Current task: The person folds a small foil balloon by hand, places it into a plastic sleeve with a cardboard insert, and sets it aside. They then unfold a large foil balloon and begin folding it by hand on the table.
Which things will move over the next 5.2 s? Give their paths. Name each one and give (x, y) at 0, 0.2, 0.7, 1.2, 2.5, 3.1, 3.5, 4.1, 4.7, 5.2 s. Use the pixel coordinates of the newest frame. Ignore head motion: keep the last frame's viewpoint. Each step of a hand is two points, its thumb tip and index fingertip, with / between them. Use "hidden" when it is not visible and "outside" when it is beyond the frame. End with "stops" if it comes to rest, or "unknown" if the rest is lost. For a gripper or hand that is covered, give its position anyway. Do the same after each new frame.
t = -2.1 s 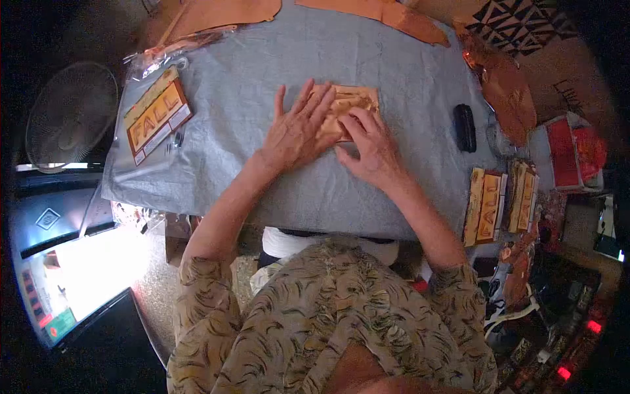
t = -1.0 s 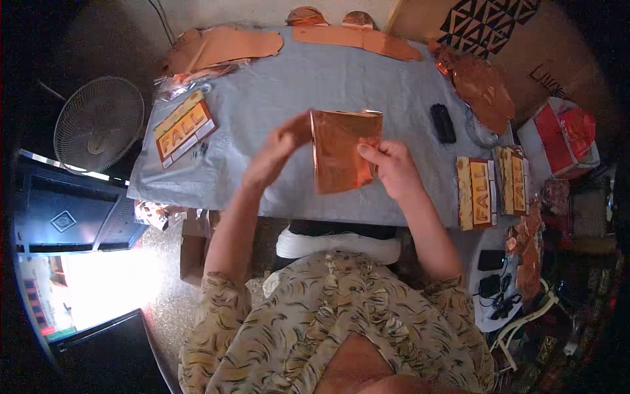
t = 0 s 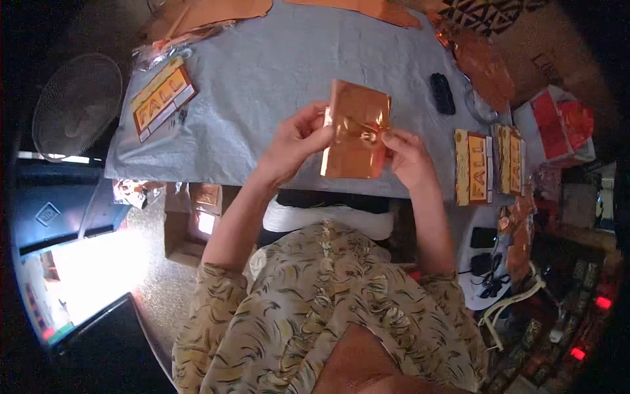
small folded copper foil balloon: (355, 131) (379, 135) (387, 152) (364, 136) (390, 140) (481, 205) (504, 257) (501, 256) (447, 182) (358, 150)
cardboard insert with FALL print: (474, 167) (474, 167) (474, 167) (474, 167) (474, 167) (474, 167) (472, 157) (471, 157) (346, 112) (315, 123)
left hand: (330, 123)/(336, 107) (318, 107)/(355, 104) (356, 153)/(364, 155) (346, 130)/(342, 109) (366, 154)/(372, 139) (481, 185)/(482, 178) (501, 192)/(510, 184) (503, 196)/(502, 193) (330, 62)/(322, 59) (303, 145)/(320, 137)
right hand: (388, 136)/(374, 133) (403, 139)/(380, 132) (401, 153)/(371, 137) (392, 139)/(385, 135) (434, 137)/(425, 133) (491, 217)/(485, 208) (507, 267)/(506, 256) (506, 270)/(503, 256) (456, 193)/(453, 175) (386, 154)/(372, 125)

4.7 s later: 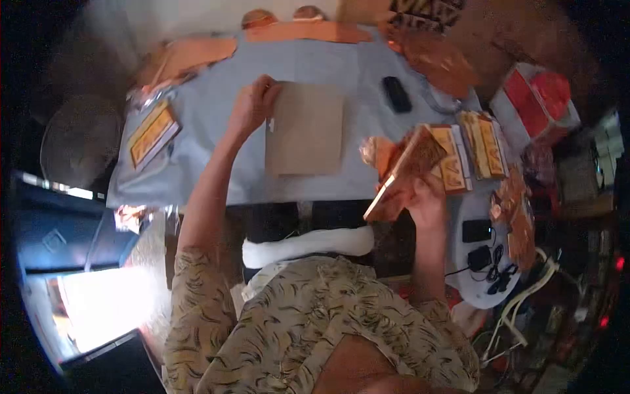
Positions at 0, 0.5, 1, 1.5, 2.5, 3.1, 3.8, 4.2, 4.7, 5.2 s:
small folded copper foil balloon: (406, 172) (297, 152) (278, 174) (275, 168) (279, 146) (277, 146) (278, 146) (288, 147) (290, 139) (284, 143)
cardboard insert with FALL print: (305, 129) (283, 149) stops
left hand: (278, 87)/(273, 86) (246, 152)/(261, 144) (248, 179)/(252, 169) (250, 174)/(251, 171) (260, 149)/(255, 148) (281, 168)/(279, 126) (268, 178)/(259, 122) (293, 168)/(292, 117) (301, 166)/(301, 119) (297, 165)/(297, 121)
right hand: (416, 180)/(411, 164) (328, 153)/(316, 132) (298, 169)/(296, 161) (299, 169)/(300, 169) (299, 159)/(290, 129) (295, 163)/(287, 127) (306, 171)/(291, 123) (305, 171)/(296, 123) (372, 105)/(373, 94) (426, 93)/(430, 90)

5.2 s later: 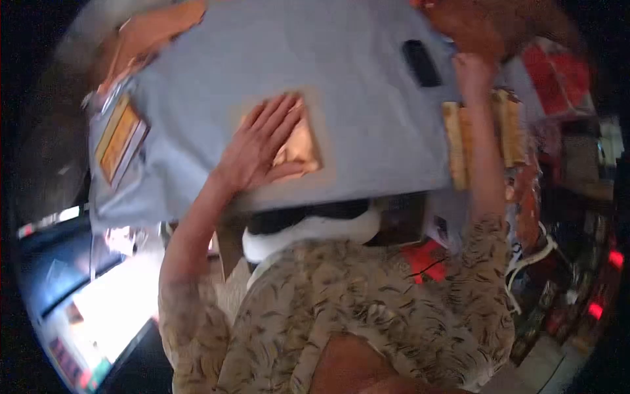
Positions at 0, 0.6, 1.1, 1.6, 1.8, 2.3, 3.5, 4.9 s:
thin white plastic straw: hidden (353, 174) (297, 195) (298, 193) (303, 193) (304, 190) (302, 184) hidden
left hand: (304, 166)/(298, 105) (298, 163)/(295, 111) (298, 168)/(292, 110) (302, 171)/(294, 110) (299, 168)/(293, 114) (301, 172)/(294, 110) (302, 174)/(294, 110) (297, 180)/(290, 104)
right hand: (453, 62)/(457, 59) (368, 189)/(367, 182) (308, 209)/(308, 205) (310, 209)/(310, 203) (315, 210)/(315, 203) (314, 206)/(314, 199) (309, 200)/(309, 195) (302, 160)/(294, 114)

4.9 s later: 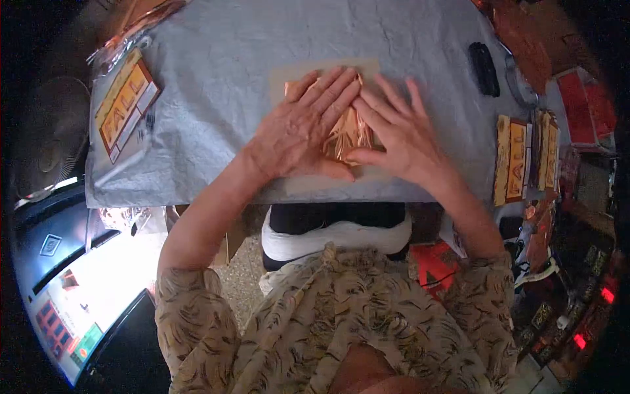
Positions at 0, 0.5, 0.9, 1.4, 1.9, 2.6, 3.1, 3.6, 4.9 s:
small folded copper foil balloon: (330, 120) (328, 121) (330, 118) (330, 117) (330, 116) (334, 120) (384, 95) (381, 110) (387, 94)
cardboard insert with FALL print: (327, 125) (327, 125) (327, 125) (327, 125) (327, 125) (332, 120) (349, 120) (357, 123) (379, 98)
small white string coil: hidden hidden hidden hidden hidden (139, 44) (139, 44) (139, 44) (242, 58)
left hand: (348, 175)/(357, 81) (353, 161)/(359, 80) (340, 170)/(343, 84) unknown
right hand: (355, 151)/(355, 94) (368, 167)/(358, 89) (375, 166)/(357, 87) (422, 180)/(430, 164) (390, 110)/(392, 88) (369, 120)/(364, 116) (394, 123)/(376, 110) (399, 125)/(391, 121) (417, 108)/(406, 95)

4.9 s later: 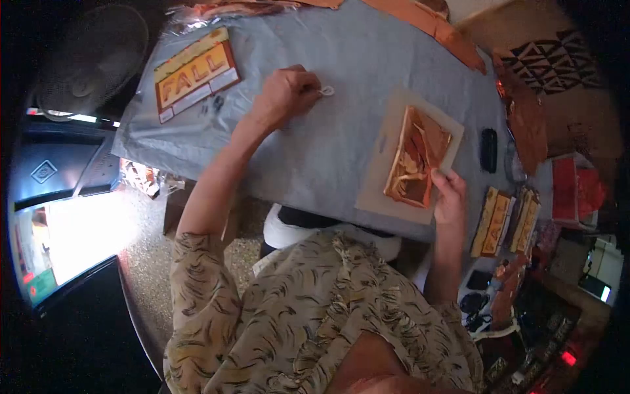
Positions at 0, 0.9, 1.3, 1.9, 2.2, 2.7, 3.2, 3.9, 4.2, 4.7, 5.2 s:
small folded copper foil balloon: (417, 157) (419, 167) (409, 166) (410, 169) (417, 169) (419, 200) (437, 225) (431, 204) (428, 200) (414, 194) (405, 179)
cardboard insert with FALL print: (411, 158) (409, 171) (409, 164) (409, 167) (415, 167) (416, 198) (438, 220) (431, 200) (428, 194) (413, 189) (402, 176)
left hand: (318, 98)/(316, 85) (381, 175)/(392, 136) (379, 166)/(376, 157) (382, 168)/(384, 160) (383, 180)/(377, 178) (398, 168)/(393, 173) (476, 150)/(479, 146) (437, 156)/(439, 134) (414, 195)/(412, 182) (397, 186)/(393, 182) (326, 162)/(325, 153)
right hand: (435, 172)/(429, 161) (433, 184)/(430, 174) (429, 181)/(427, 169) (432, 182)/(427, 173) (435, 182)/(431, 173) (439, 217)/(434, 207) (451, 242)/(448, 232) (449, 218)/(444, 209) (441, 213)/(438, 203) (431, 207)/(426, 195) (427, 196)/(425, 185)

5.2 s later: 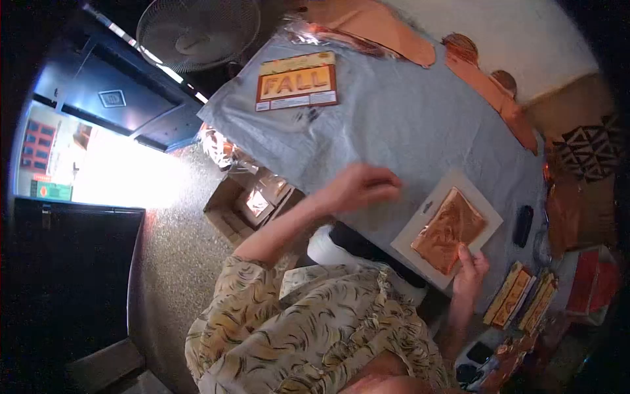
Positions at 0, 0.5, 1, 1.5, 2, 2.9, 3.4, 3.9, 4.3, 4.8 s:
small folded copper foil balloon: (449, 230) (445, 219) (441, 217) (440, 221) (464, 240) (459, 258) (458, 255) (455, 256) (464, 244) (463, 240)
cardboard insert with FALL print: (447, 228) (441, 216) (438, 214) (437, 218) (463, 237) (461, 254) (458, 254) (455, 255) (464, 244) (463, 239)
clear plastic sleeve: (293, 101) (288, 105) (288, 104) (279, 101) (384, 170) (446, 199) (442, 193) (438, 193) (440, 202) (435, 204)
left hand: (394, 193)/(394, 186) (267, 128)/(278, 119) (264, 124)/(271, 117) (259, 91)/(257, 91) (416, 141)/(415, 136) (445, 207)/(446, 190) (444, 200)/(447, 193) (446, 205)/(444, 200) (447, 215)/(443, 212) (447, 216)/(444, 212)
right hand: (463, 249)/(463, 240) (459, 236)/(460, 227) (455, 235)/(457, 225) (455, 240)/(455, 229) (475, 259)/(476, 248) (472, 273)/(470, 265) (472, 269)/(468, 262) (470, 270)/(468, 262) (479, 257)/(476, 251) (476, 254)/(474, 248)

